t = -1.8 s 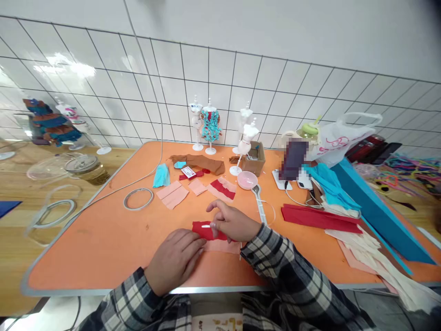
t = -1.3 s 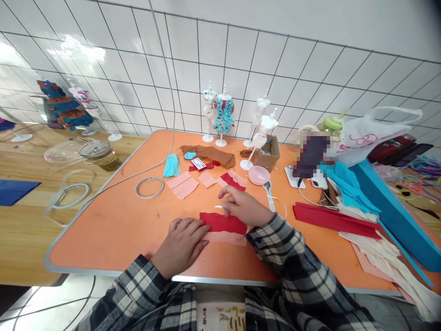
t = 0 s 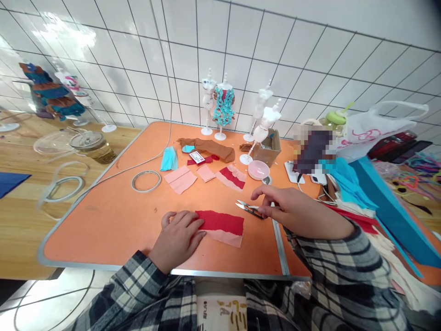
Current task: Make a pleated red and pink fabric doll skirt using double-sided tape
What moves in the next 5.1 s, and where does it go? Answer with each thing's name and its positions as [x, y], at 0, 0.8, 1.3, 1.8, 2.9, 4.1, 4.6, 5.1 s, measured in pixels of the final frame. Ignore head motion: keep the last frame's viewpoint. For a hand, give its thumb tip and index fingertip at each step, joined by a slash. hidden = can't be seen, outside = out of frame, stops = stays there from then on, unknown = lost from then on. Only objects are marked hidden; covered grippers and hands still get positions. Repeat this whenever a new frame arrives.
red and pink fabric panel: [220, 226] [214, 220] [219, 218] [207, 220] [217, 213] [214, 220] [217, 216] [219, 215]
white double-sided tape strip: [227, 215] [263, 222] [245, 226] [206, 230] [203, 231] [211, 231] [221, 224] [225, 224]
left hand: [203, 231]/[203, 224] [211, 208]/[206, 216] [201, 221]/[203, 216] [198, 218]/[205, 217] [204, 230]/[205, 215] [201, 228]/[204, 215] [216, 255]/[225, 232] [214, 253]/[223, 227]
right hand: [261, 207]/[252, 202] [274, 222]/[260, 217] [258, 227]/[241, 219] [213, 226]/[208, 224] [208, 229]/[207, 225] [223, 227]/[224, 225] [223, 224]/[224, 224] [235, 222]/[233, 221]

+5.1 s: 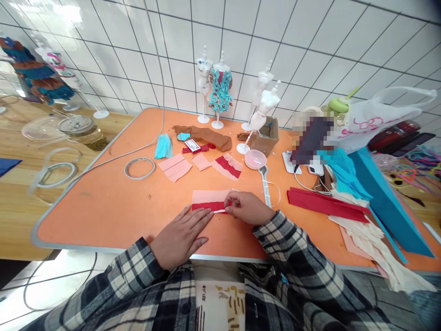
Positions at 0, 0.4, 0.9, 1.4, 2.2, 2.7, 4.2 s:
white double-sided tape strip: [218, 211] [219, 211] [219, 211] [214, 212] [216, 212] [207, 213] [224, 162]
black-handled thread snips: [247, 199] [247, 199] [247, 199] [247, 199] [247, 199] [247, 199] [240, 191]
left hand: [206, 239]/[216, 214] [207, 239]/[216, 214] [207, 239]/[216, 215] [197, 235]/[202, 214] [198, 235]/[206, 215] [182, 226]/[191, 203] [225, 176]/[223, 173]
right hand: [228, 210]/[226, 209] [231, 208]/[230, 207] [231, 208]/[229, 206] [233, 210]/[232, 208] [235, 211]/[232, 206] [238, 209]/[234, 206] [245, 192]/[247, 192]

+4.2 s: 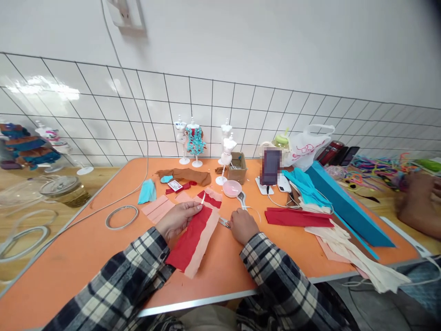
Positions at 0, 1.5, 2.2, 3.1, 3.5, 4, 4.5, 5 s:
red and pink fabric panel: [194, 241] [195, 242] [195, 243] [178, 225] [181, 223] [201, 230] [194, 227] [199, 229]
white double-sided tape strip: [203, 198] [208, 209] [207, 213] [178, 212] [182, 208] [200, 219] [193, 216] hidden
black-handled thread snips: [225, 222] hidden hidden [244, 212] stops
left hand: [205, 210]/[204, 207] [207, 213]/[207, 216] [207, 214]/[205, 215] [169, 208]/[167, 221] [165, 200]/[170, 202] [187, 215]/[187, 217] [193, 214]/[196, 219] [195, 220]/[199, 225]
right hand: [230, 222]/[232, 222] [210, 216]/[211, 220] [210, 216]/[211, 219] [213, 215]/[212, 211] [189, 228]/[194, 230] [217, 222]/[214, 224] [194, 216]/[191, 216] [199, 218]/[197, 219]

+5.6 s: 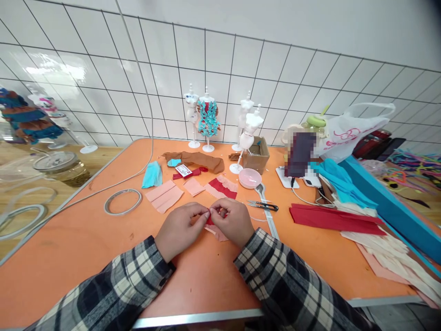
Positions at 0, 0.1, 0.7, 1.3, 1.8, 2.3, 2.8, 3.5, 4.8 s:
red and pink fabric panel: [214, 227] [213, 226] [212, 227] [212, 226] [210, 225] [211, 226] [210, 227] [213, 229] [202, 232]
left hand: [208, 214]/[210, 221] [209, 212]/[210, 220] [209, 212]/[208, 220] [208, 211]/[208, 218] [208, 212]/[207, 220] [207, 213]/[204, 228] [206, 213]/[204, 227] [207, 216]/[206, 226] [205, 228]/[208, 216]
right hand: [213, 212]/[211, 214] [212, 211]/[210, 213] [212, 209]/[208, 211] [212, 210]/[207, 211] [210, 213]/[205, 214] [210, 213]/[206, 214] [209, 215]/[205, 215] [211, 214]/[211, 216] [207, 220]/[202, 212]

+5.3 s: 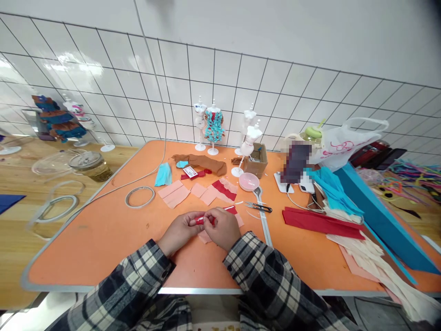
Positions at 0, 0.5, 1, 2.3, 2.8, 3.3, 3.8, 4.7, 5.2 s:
red and pink fabric panel: [204, 232] [206, 231] [205, 233] [189, 233] [178, 234] [181, 231] [181, 231] [182, 231] [196, 240]
white double-sided tape strip: [201, 219] [204, 218] [204, 221] [213, 217] [222, 219] [252, 206] hidden hidden hidden
left hand: [209, 227]/[211, 218] [209, 226]/[210, 218] [204, 221]/[202, 224] [172, 225]/[166, 232] [156, 222]/[153, 233] [160, 217]/[162, 221] [159, 217]/[161, 219] [158, 219]/[162, 220] [162, 218]/[161, 218]
right hand: [206, 221]/[204, 221] [208, 220]/[206, 220] [208, 225]/[208, 226] [232, 218]/[232, 219] [244, 219]/[244, 222] [265, 204]/[268, 208] [293, 126]/[290, 128] [216, 206]/[212, 203] [205, 271]/[199, 252]

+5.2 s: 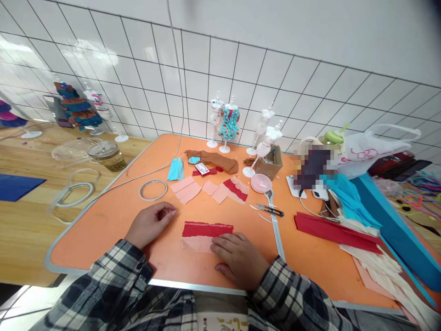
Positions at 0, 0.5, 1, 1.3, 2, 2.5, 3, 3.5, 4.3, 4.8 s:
red and pink fabric panel: [206, 236] [210, 237] [216, 241] stops
pink fabric strip: [215, 190] [214, 190] [217, 201] [219, 215] [218, 216] [214, 218] stops
left hand: [175, 211]/[173, 212] [193, 266]/[205, 250] [213, 233]/[211, 191] [217, 215]/[219, 218] [219, 218]/[216, 223] [203, 220]/[194, 220] [200, 216]/[195, 214] [198, 216]/[194, 210] [197, 217]/[196, 211] [197, 217]/[198, 207]
right hand: [216, 268]/[210, 249] [214, 202]/[220, 199] [224, 202]/[225, 200] [237, 207]/[228, 205] [217, 224]/[217, 209] [236, 224]/[240, 225] [232, 222]/[235, 223] [231, 223]/[233, 221] stops

